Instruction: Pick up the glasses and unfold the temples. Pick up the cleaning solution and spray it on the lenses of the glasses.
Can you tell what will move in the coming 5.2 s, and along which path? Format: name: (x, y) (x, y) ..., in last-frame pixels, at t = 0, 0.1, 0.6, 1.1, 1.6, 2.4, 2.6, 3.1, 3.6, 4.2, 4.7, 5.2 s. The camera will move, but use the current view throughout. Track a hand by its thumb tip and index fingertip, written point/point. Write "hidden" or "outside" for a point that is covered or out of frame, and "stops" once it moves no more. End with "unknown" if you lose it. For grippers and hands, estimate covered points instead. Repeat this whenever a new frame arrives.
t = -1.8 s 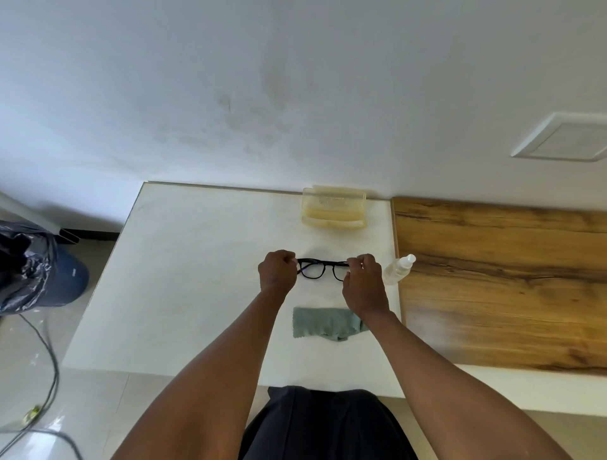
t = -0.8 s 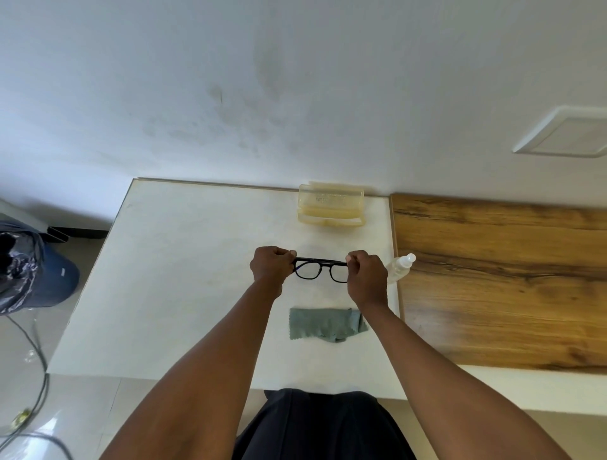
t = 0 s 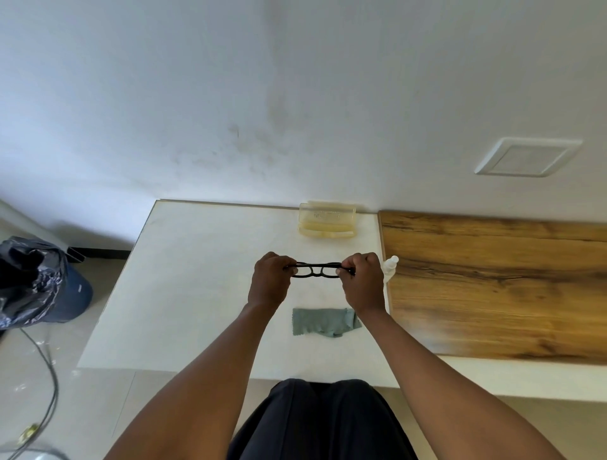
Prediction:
black-framed glasses: (317, 270) (316, 271) (315, 270) (316, 273) (321, 275) (324, 272) (328, 269) (328, 261) (324, 255) (323, 242) (326, 243) (331, 237)
small clear spray bottle: (389, 268) (389, 268) (389, 268) (389, 268) (389, 268) (389, 268) (389, 268) (389, 268) (389, 268) (385, 270) (379, 280) (359, 271)
left hand: (290, 269)/(295, 264) (290, 268)/(294, 266) (286, 257)/(289, 255) (282, 259)/(285, 260) (286, 259)/(290, 263) (288, 256)/(288, 257) (290, 258)/(291, 247) (296, 259)/(301, 251) (291, 254)/(296, 247) (291, 244)/(295, 237) (295, 247)/(299, 240) (301, 244)/(304, 236)
right hand: (341, 271)/(345, 267) (342, 272)/(346, 269) (340, 272)/(343, 269) (338, 272)/(337, 264) (345, 265)/(341, 262) (359, 251)/(355, 258) (361, 250)/(361, 256) (359, 250)/(359, 249) (365, 256)/(361, 258) (373, 277)/(398, 271) (370, 281)/(383, 273) (350, 269)/(364, 246)

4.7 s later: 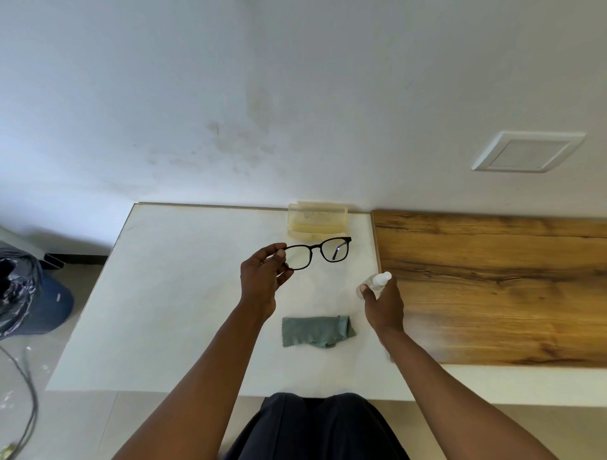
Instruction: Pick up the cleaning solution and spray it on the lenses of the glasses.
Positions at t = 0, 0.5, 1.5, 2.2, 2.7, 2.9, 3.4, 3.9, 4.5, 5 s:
black-framed glasses: (316, 248) (321, 243) (329, 243) (325, 241) (318, 241) (317, 241) (317, 243) (320, 245) (318, 245) (316, 248)
small clear spray bottle: (374, 285) (351, 280) (325, 270) (356, 262) (377, 269) (379, 274) (379, 286) (378, 285) stops
left hand: (282, 254)/(287, 246) (289, 250)/(292, 242) (296, 251)/(299, 243) (290, 249)/(293, 241) (283, 250)/(286, 242) (282, 249)/(286, 242) (283, 251)/(286, 245) (285, 253)/(288, 247) (283, 254)/(286, 248) (282, 257)/(285, 252)
right hand: (364, 286)/(378, 278) (342, 277)/(356, 252) (321, 277)/(324, 242) (355, 268)/(358, 236) (372, 280)/(384, 240) (373, 282)/(386, 249) (370, 292)/(390, 270) (370, 292)/(390, 268) (341, 321)/(354, 330) (337, 314)/(342, 320)

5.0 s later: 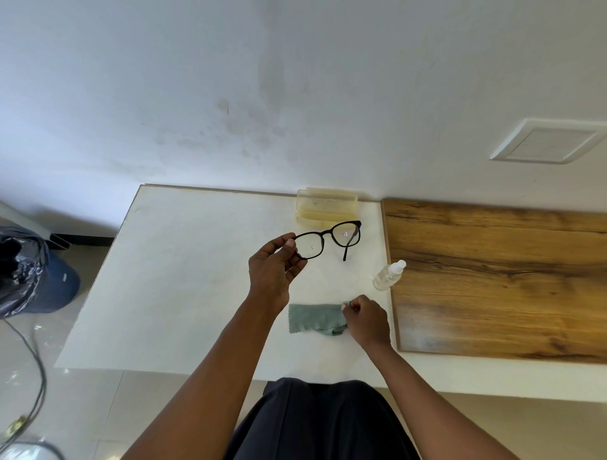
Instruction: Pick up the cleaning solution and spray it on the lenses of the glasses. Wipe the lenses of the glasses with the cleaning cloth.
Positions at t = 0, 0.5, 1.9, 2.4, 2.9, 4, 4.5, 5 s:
black-framed glasses: (327, 235) (333, 237) (336, 236) (336, 236) (333, 237) (339, 235) (336, 238) (339, 241)
green cleaning cloth: (321, 318) (333, 265) (320, 275) (322, 251) (331, 249) (327, 244) (333, 265) (318, 257)
left hand: (292, 243)/(295, 238) (299, 244)/(302, 239) (301, 242)/(305, 235) (300, 244)/(306, 237) (295, 244)/(303, 237) (301, 244)/(309, 237) stops
right hand: (345, 302)/(350, 308) (343, 257)/(346, 263) (326, 271)/(324, 249) (325, 270)/(314, 244) (341, 283)/(331, 248) (336, 267)/(320, 238) (344, 293)/(333, 256) (330, 285)/(315, 254)

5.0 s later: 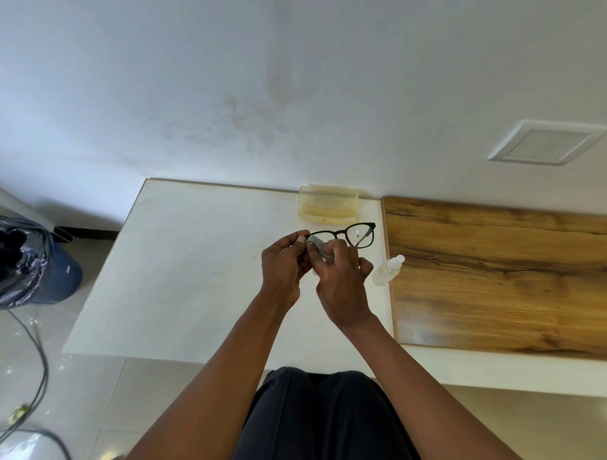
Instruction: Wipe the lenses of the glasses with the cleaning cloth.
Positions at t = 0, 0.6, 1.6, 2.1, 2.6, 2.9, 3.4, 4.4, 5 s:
black-framed glasses: (340, 234) (340, 235) (339, 235) (338, 236) (333, 236) (335, 236) (334, 237) (332, 243) (327, 242)
green cleaning cloth: (320, 248) (338, 240) (338, 244) (317, 248) (335, 261) (337, 255) (361, 257) (350, 243) (363, 237)
left hand: (302, 241)/(310, 234) (302, 241)/(311, 235) (301, 243)/(309, 237) (301, 244)/(309, 236) (296, 242)/(304, 237) (299, 241)/(304, 239) (302, 245)/(303, 240) (298, 251)/(301, 244) (294, 250)/(298, 244)
right hand: (330, 277)/(317, 247) (348, 271)/(334, 240) (346, 277)/(336, 243) (330, 275)/(314, 245) (349, 284)/(333, 249) (347, 273)/(335, 238) (370, 264)/(363, 231) (360, 276)/(347, 241) (371, 266)/(357, 233)

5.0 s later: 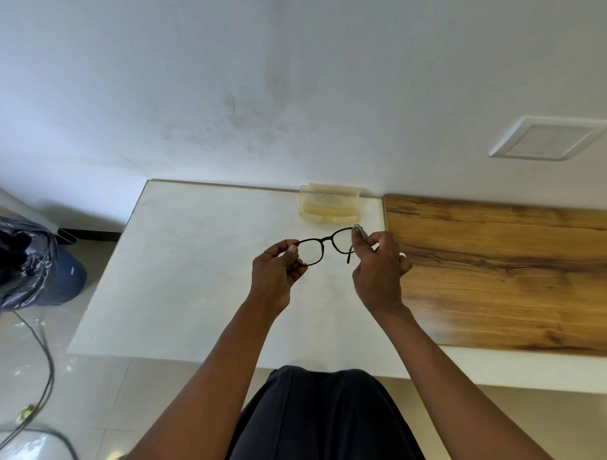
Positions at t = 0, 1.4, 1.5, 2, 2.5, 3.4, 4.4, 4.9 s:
black-framed glasses: (327, 241) (328, 241) (329, 241) (327, 241) (330, 238) (328, 238) (322, 238) (314, 239)
green cleaning cloth: (363, 235) (362, 259) (365, 253) (349, 256) (361, 231) (362, 233) (366, 239) (345, 296)
left hand: (295, 249)/(299, 243) (295, 248)/(299, 242) (295, 248)/(299, 242) (295, 246)/(299, 241) (298, 244)/(301, 238) (295, 244)/(299, 239) (287, 241)/(291, 236) (282, 244)/(285, 238)
right hand: (372, 264)/(357, 231) (373, 285)/(360, 246) (376, 276)/(362, 239) (364, 288)/(349, 251) (370, 263)/(356, 227) (373, 267)/(356, 231) (379, 271)/(368, 234) (358, 296)/(346, 282)

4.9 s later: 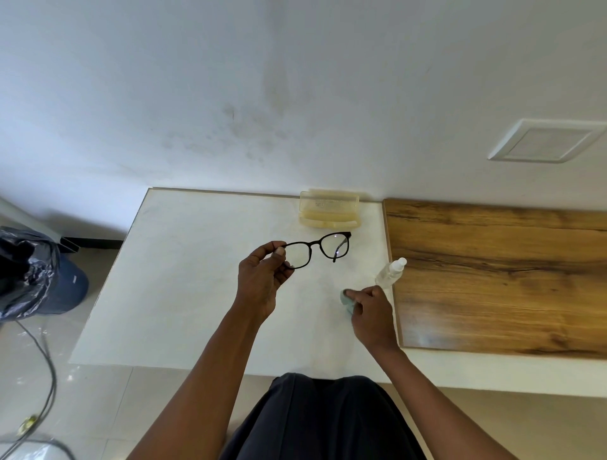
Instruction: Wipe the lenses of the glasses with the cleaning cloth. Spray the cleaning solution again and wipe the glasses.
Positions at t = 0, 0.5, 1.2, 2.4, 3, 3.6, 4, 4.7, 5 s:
black-framed glasses: (315, 246) (316, 257) (317, 288) (325, 263) (326, 267) (327, 270) (326, 271) (338, 269) (342, 271)
small clear spray bottle: (391, 273) (391, 273) (391, 273) (391, 273) (391, 273) (390, 270) (383, 277) (361, 291) (347, 291)
left hand: (282, 251)/(285, 245) (282, 260)/(287, 255) (285, 286)/(290, 279) (319, 278)/(316, 264) (295, 267)/(295, 262) (284, 264)/(287, 259) (286, 264)/(288, 259) (300, 265)/(302, 261) (302, 265)/(304, 262)
right hand: (359, 302)/(348, 288) (357, 278)/(349, 280) (368, 266)/(370, 266) (327, 255)/(321, 250) (363, 269)/(362, 268) (372, 276)/(397, 264) (373, 281)/(386, 269) (344, 296)/(350, 257) (333, 297)/(333, 262)

